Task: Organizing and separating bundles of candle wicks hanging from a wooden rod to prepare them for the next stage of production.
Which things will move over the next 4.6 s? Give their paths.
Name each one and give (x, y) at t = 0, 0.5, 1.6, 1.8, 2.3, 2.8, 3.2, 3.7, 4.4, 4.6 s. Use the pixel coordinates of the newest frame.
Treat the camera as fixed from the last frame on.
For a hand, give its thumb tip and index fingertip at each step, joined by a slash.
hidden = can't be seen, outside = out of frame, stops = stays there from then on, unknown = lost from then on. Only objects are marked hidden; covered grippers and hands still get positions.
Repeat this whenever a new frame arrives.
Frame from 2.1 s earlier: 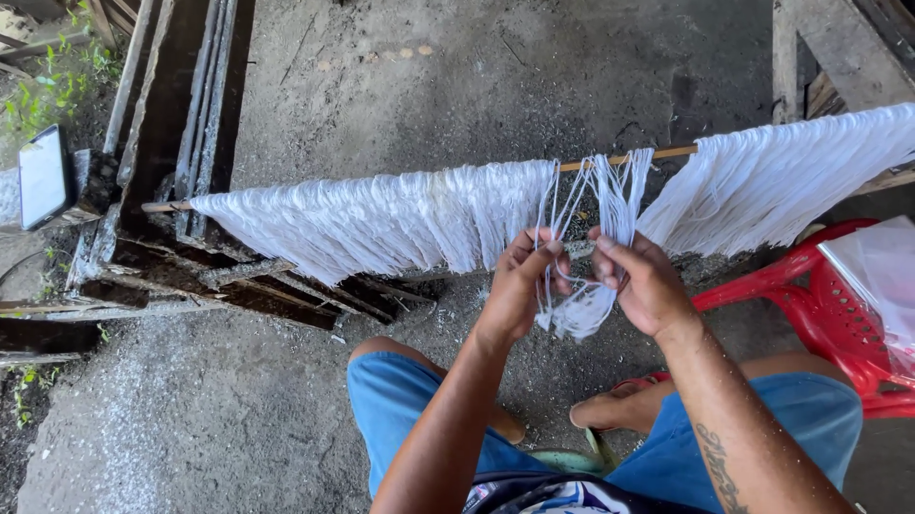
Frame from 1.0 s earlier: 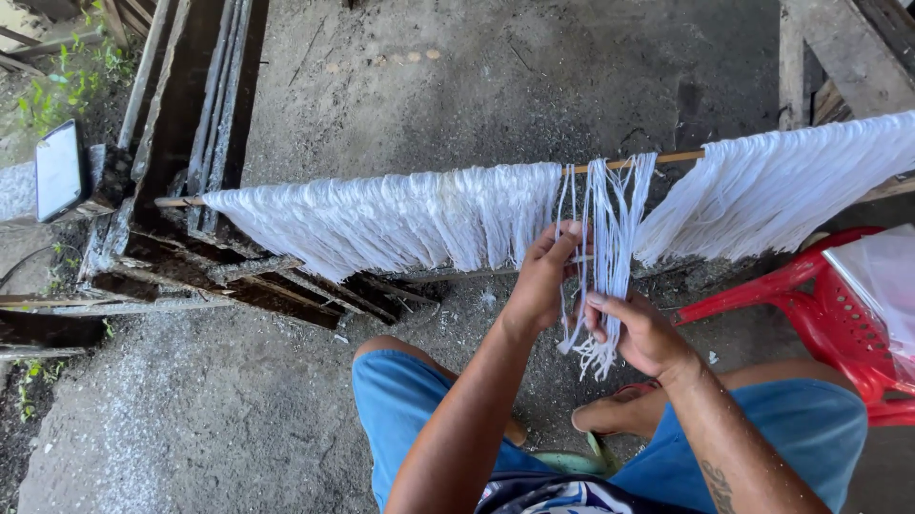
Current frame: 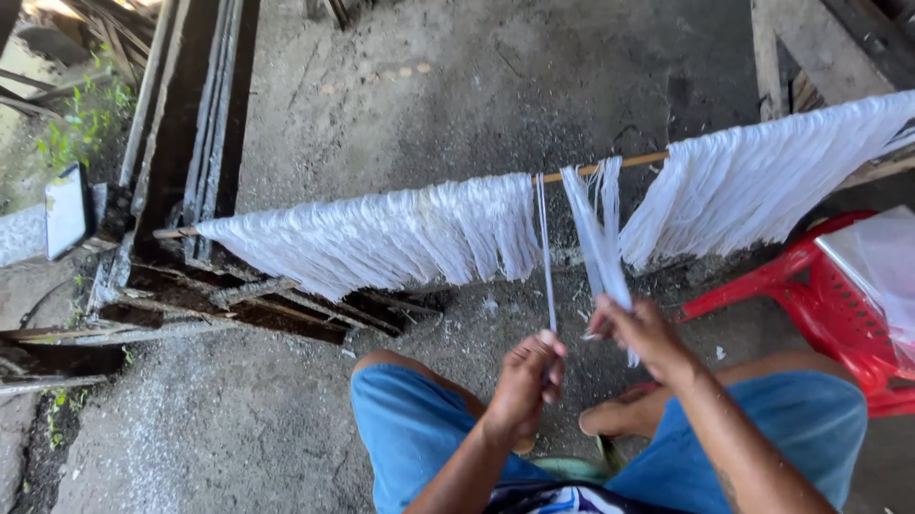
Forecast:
small bundle of white candle wicks: (600, 246) (711, 223) hidden hidden hidden hidden hidden hidden hidden hidden
small bundle of white candle wicks: hidden hidden (564, 202) (578, 207) (590, 236) (582, 244) (585, 244) (584, 254) (569, 242) (569, 248)
left hand: (549, 334)/(561, 352) (555, 290)/(556, 302) (522, 194)/(510, 173) (515, 194)/(509, 173) (561, 283)/(563, 253) (583, 273)/(586, 266) (571, 275)/(570, 273) (604, 296)/(597, 296) (582, 290)/(577, 288) (573, 289)/(578, 288)
right hand: (601, 300)/(594, 329) (726, 282)/(706, 293) (551, 189)/(548, 188) (577, 196)/(569, 201) (578, 300)/(564, 289) (581, 316)/(559, 319) (629, 269)/(618, 272) (603, 303)/(605, 306) (624, 271)/(618, 270) (607, 284)/(591, 286)

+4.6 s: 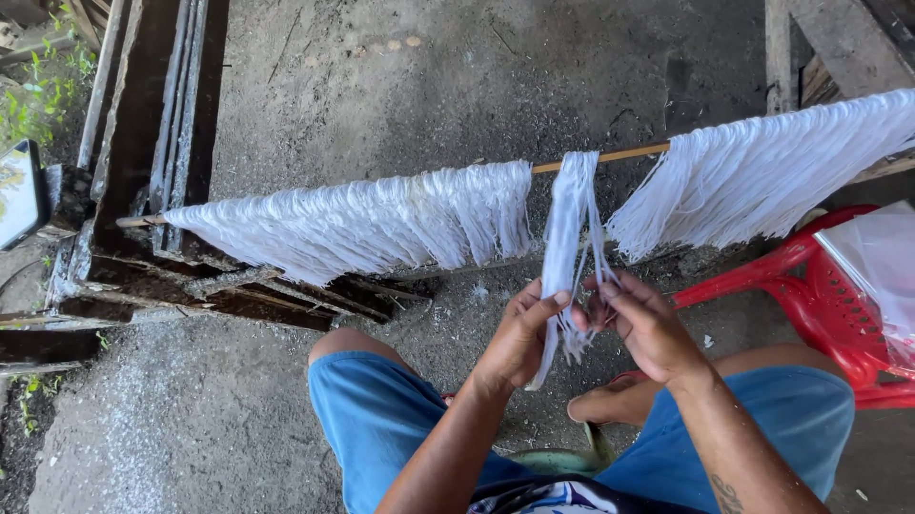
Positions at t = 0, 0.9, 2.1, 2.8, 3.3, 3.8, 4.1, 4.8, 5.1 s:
small bundle of white candle wicks: (569, 250) (570, 245) (582, 235) (584, 246) (603, 230) (585, 258) (597, 242) (592, 251) (603, 253)
thin bunch of white candle wicks: hidden hidden hidden (547, 249) (552, 260) (532, 219) stops
left hand: (573, 296)/(578, 293) (563, 304)/(562, 300) (541, 301)/(546, 303) (524, 301)/(524, 302) (550, 336)/(570, 348) (581, 299)/(576, 297) (568, 300)/(571, 308) (567, 329)/(557, 328) (542, 329)/(541, 334)
right hand: (607, 288)/(590, 288) (586, 263)/(571, 240) (641, 263)/(619, 272) (625, 275)/(609, 282) (602, 269)/(598, 273) (575, 310)/(566, 309) (598, 278)/(594, 275) (588, 307)/(582, 298) (612, 306)/(606, 308)

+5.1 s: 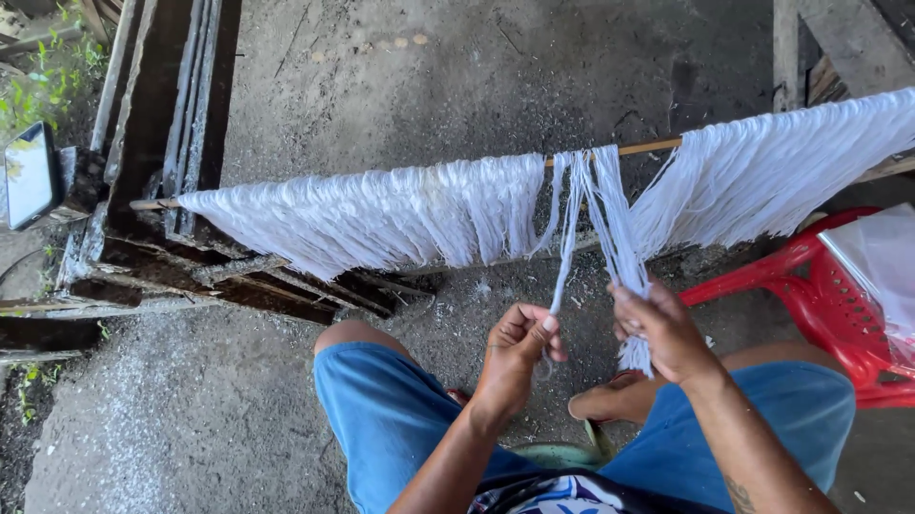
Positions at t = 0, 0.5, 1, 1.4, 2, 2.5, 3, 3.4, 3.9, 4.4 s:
small bundle of white candle wicks: (615, 243) (605, 254) (609, 246) (603, 249) (598, 236) (604, 235) (613, 214) (592, 236) (601, 239) (600, 241)
left hand: (554, 316)/(552, 322) (561, 331)/(557, 336) (564, 338)/(558, 337) (606, 306)/(606, 308) (586, 306)/(582, 311) (587, 255)/(590, 262) (541, 313)/(549, 310) (558, 319)/(556, 318) (575, 289)/(575, 279) (567, 349)/(579, 376)
right hand: (622, 296)/(616, 298) (592, 310)/(579, 312) (599, 308)/(602, 307) (592, 322)/(593, 323) (585, 277)/(589, 277) (596, 278)/(597, 279) (633, 266)/(623, 265) (565, 299)/(567, 302) (578, 303)/(580, 299) (591, 295)/(571, 290)

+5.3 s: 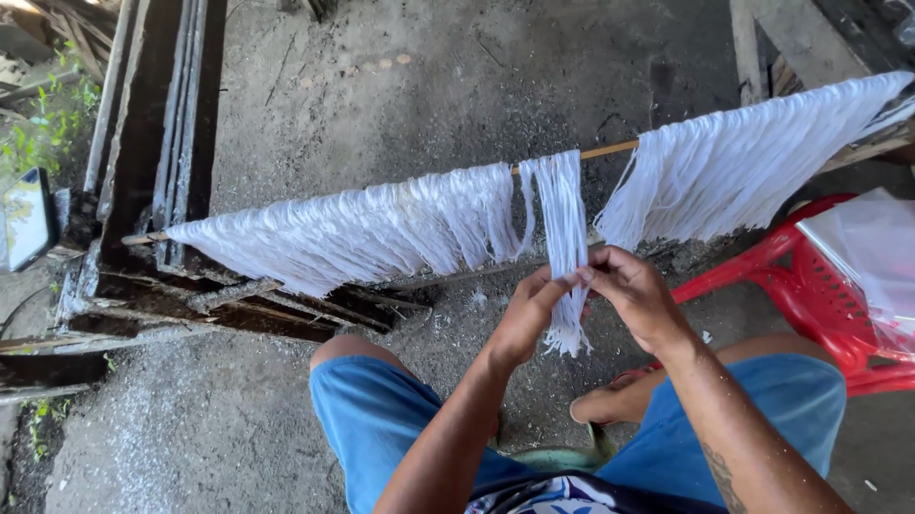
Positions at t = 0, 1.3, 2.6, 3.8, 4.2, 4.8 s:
small bundle of white candle wicks: (565, 240) (556, 241) (545, 235) (558, 241) (559, 236) (548, 245)
left hand: (584, 269)/(590, 275) (571, 289)/(563, 290) (536, 279)/(532, 271) (563, 293)/(563, 287) (566, 289)/(561, 290) (539, 319)/(551, 331)
right hand: (576, 270)/(571, 264) (567, 274)/(563, 271) (593, 265)/(591, 266) (584, 277)/(583, 279) (590, 276)/(587, 278) (620, 250)/(607, 249)

